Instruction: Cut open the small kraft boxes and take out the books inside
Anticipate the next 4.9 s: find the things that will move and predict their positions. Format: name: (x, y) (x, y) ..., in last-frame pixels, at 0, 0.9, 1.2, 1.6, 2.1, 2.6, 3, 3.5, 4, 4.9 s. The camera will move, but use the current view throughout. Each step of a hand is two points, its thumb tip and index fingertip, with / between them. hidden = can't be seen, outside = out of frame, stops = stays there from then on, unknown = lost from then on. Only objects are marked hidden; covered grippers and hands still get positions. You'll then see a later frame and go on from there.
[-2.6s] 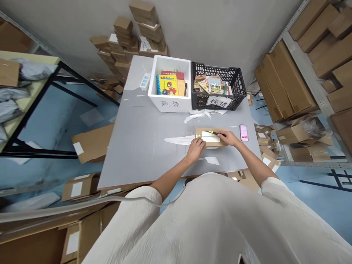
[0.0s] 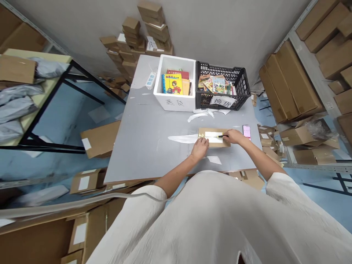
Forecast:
black and yellow utility knife: (222, 136) (237, 138) (242, 136) (239, 137) (237, 139) (233, 137) (235, 142) (240, 143) (235, 143) (234, 142)
left hand: (208, 146)/(209, 140) (206, 147)/(208, 142) (207, 146)/(209, 142) (219, 146)/(221, 139) (218, 148)/(221, 140) (218, 148)/(221, 139) (218, 148)/(221, 140) (219, 141)/(222, 133) (218, 138)/(222, 130) (219, 140)/(223, 129)
right hand: (224, 137)/(226, 141) (241, 139)/(240, 140) (246, 138)/(245, 140) (243, 138)/(242, 142) (239, 141)/(238, 141) (237, 137)/(233, 136) (237, 144)/(234, 143) (241, 144)/(240, 144) (238, 146)/(235, 141) (236, 145)/(233, 140)

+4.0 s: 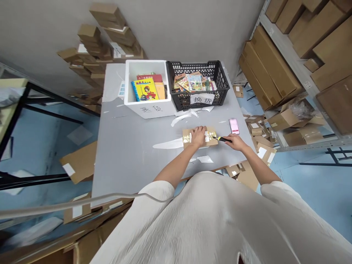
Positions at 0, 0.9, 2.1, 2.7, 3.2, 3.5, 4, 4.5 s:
left hand: (203, 137)/(207, 128) (205, 139)/(208, 127) (203, 136)/(206, 130) (203, 138)/(206, 130) (203, 138)/(206, 130) (204, 138)/(206, 129) (212, 136)/(212, 127) (212, 135)/(212, 127)

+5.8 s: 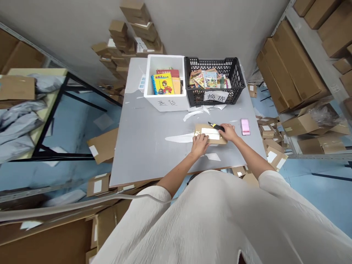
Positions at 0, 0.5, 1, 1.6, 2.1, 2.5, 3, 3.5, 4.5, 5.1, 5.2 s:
black and yellow utility knife: (217, 127) (220, 133) (226, 126) (227, 133) (232, 133) (227, 132) (229, 139) (231, 136) (228, 136) (231, 134) (231, 134)
left hand: (208, 143)/(208, 137) (204, 134)/(205, 130) (218, 142)/(215, 127) (214, 143)/(219, 133) (214, 143)/(218, 135) (214, 143)/(219, 135) (214, 143)/(218, 135) (210, 135)/(215, 126) stops
right hand: (219, 130)/(218, 127) (219, 137)/(219, 135) (224, 130)/(225, 129) (222, 131)/(224, 132) (231, 136)/(231, 136) (229, 133)/(228, 133) (231, 139)/(229, 140) (233, 138)/(232, 138) (229, 140)/(227, 135) (231, 139)/(228, 134) (232, 139)/(229, 134)

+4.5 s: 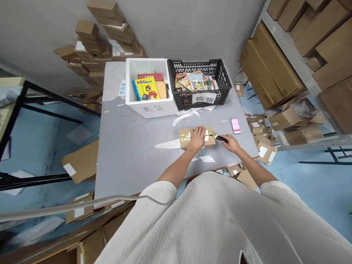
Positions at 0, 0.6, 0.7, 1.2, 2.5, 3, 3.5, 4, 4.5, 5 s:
black and yellow utility knife: (220, 138) (222, 137) (223, 136) (221, 136) (226, 133) (228, 128) (228, 130) (226, 132) stops
left hand: (204, 136)/(205, 127) (203, 137)/(206, 130) (203, 137)/(206, 130) (203, 137)/(206, 130) (202, 143)/(202, 135) (193, 148)/(191, 141) (186, 145)/(180, 138) (188, 146)/(177, 133) (188, 146)/(186, 135) (191, 155)/(194, 146)
right hand: (221, 141)/(219, 136) (223, 140)/(220, 135) (225, 139)/(222, 135) (223, 139)/(220, 134) (226, 136)/(228, 136) (228, 133)/(230, 130) (222, 131)/(222, 130) (215, 128)/(214, 122) (209, 128)/(208, 124) (206, 132)/(207, 125)

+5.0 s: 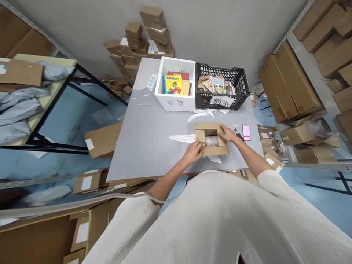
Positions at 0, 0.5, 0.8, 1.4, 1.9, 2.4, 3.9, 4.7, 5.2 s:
small orange book: (212, 141) (212, 141) (212, 141) (212, 141) (208, 140) (208, 141) (238, 138) (232, 145) (232, 145)
translucent white wrapping sheet: (212, 141) (212, 141) (212, 141) (212, 141) (208, 140) (208, 141) (238, 141) (232, 148) (232, 148)
left hand: (202, 151)/(205, 144) (202, 151)/(203, 140) (201, 148)/(195, 135) (201, 148)/(201, 129) (202, 150)/(202, 129) (203, 151)/(201, 129) (199, 150)/(199, 129) (198, 150)/(200, 137) (205, 151)/(205, 133)
right hand: (219, 133)/(219, 127) (215, 138)/(218, 126) (220, 135)/(220, 124) (233, 136)/(235, 129) (212, 142)/(211, 141) (212, 146)/(210, 140) (242, 135)/(241, 135) (228, 139)/(226, 136) (224, 141)/(224, 136)

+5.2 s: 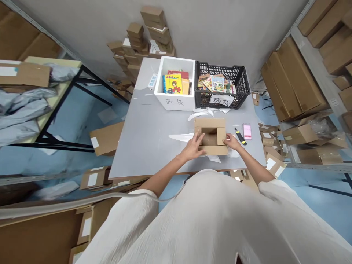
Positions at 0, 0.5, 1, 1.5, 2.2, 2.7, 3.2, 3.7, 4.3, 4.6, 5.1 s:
small kraft cardboard box: (211, 136) (210, 133) (189, 120) (174, 116) stops
small orange book: (233, 148) (233, 148) (233, 148) (233, 148) (233, 148) (231, 144) (230, 143) (228, 140) stops
translucent white wrapping sheet: (233, 151) (233, 151) (233, 151) (233, 151) (233, 151) (232, 146) (230, 145) (226, 144) (219, 144) stops
left hand: (204, 151)/(203, 133) (201, 153)/(205, 137) (180, 140)/(184, 125) (169, 132)/(171, 119) (198, 134)/(202, 125) (218, 145)/(223, 138) (226, 154)/(227, 148) (217, 145)/(218, 140) (218, 151)/(219, 147) (216, 153)/(218, 147) (217, 152)/(217, 145)
right hand: (223, 140)/(224, 136) (224, 137)/(225, 131) (203, 125)/(205, 119) (191, 122)/(192, 119) (215, 131)/(214, 129) (235, 145)/(234, 143) (232, 147)/(230, 145) (220, 143)/(217, 141) (228, 150)/(225, 147) (227, 151)/(223, 149) (229, 146)/(230, 145)

